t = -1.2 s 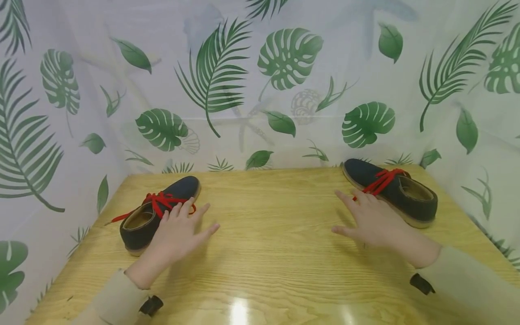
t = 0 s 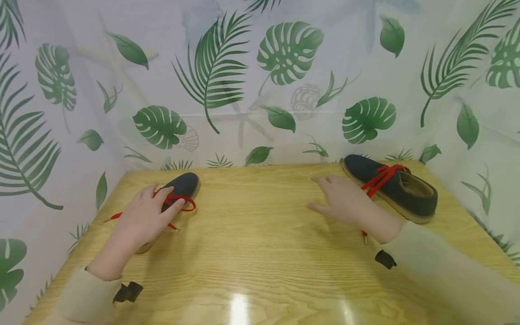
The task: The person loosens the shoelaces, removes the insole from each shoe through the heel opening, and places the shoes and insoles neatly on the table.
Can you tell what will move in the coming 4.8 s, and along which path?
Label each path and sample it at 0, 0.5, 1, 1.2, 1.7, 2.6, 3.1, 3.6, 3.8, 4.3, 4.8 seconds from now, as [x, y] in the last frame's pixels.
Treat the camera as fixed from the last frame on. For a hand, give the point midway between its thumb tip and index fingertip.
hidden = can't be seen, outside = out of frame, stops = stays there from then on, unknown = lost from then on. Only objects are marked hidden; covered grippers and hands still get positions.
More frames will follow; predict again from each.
left hand: [195, 192] [182, 192] [168, 192] [160, 192] [148, 197] [145, 203] [151, 205] [152, 206] [152, 206] [149, 208] [158, 216]
right hand: [313, 189] [302, 186] [293, 183] [290, 183] [280, 183] [271, 187] [267, 189] [259, 190] [255, 191] [250, 193] [245, 194]

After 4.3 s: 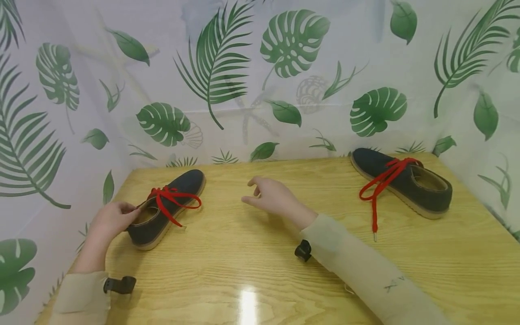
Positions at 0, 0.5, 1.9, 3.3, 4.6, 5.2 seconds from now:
navy shoe with red laces: [165, 208] [171, 209] [206, 202] [244, 198] [264, 218] [270, 233]
left hand: [155, 206] [164, 214] [199, 200] [239, 196] [264, 219] [274, 237]
right hand: [255, 190] [250, 191] [244, 194] [264, 194] [290, 206] [293, 217]

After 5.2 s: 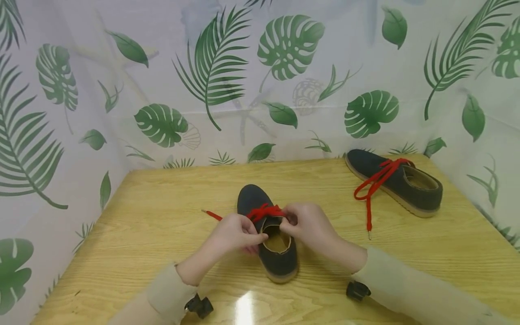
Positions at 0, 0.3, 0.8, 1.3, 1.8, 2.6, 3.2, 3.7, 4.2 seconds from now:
navy shoe with red laces: [267, 231] [271, 236] [274, 242] [274, 243] [276, 245] [278, 245] [281, 241] [282, 235] [279, 231]
left hand: [271, 236] [275, 241] [280, 248] [276, 244] [262, 232] [256, 216] [251, 213] [248, 218] [244, 223]
right hand: [290, 217] [294, 221] [297, 225] [298, 227] [300, 227] [302, 224] [305, 217] [304, 209] [301, 204]

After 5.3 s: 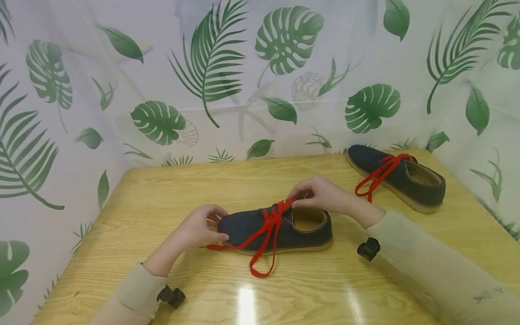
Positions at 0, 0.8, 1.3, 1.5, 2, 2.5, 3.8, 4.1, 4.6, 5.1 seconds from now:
right hand: [296, 201] [295, 200] [295, 201] [297, 198] [297, 189] [292, 200] [296, 194] [299, 189] [309, 182] [314, 178]

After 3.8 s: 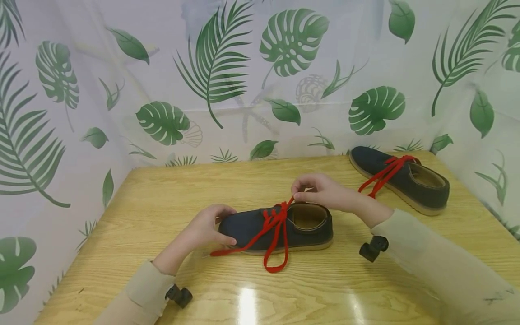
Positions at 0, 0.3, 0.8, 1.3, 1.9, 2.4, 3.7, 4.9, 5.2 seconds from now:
right hand: [299, 194] [302, 190] [312, 183] [318, 179] [307, 183] [298, 195] [297, 197] [314, 181] [313, 181]

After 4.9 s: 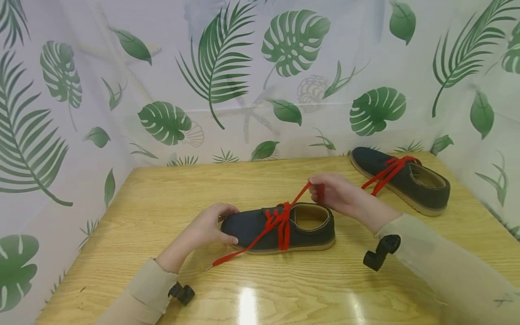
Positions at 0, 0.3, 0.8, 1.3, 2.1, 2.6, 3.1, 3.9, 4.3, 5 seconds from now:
right hand: [315, 181] [314, 181] [306, 181] [297, 194] [297, 205] [297, 201] [305, 193] [317, 179] [319, 180] [306, 188]

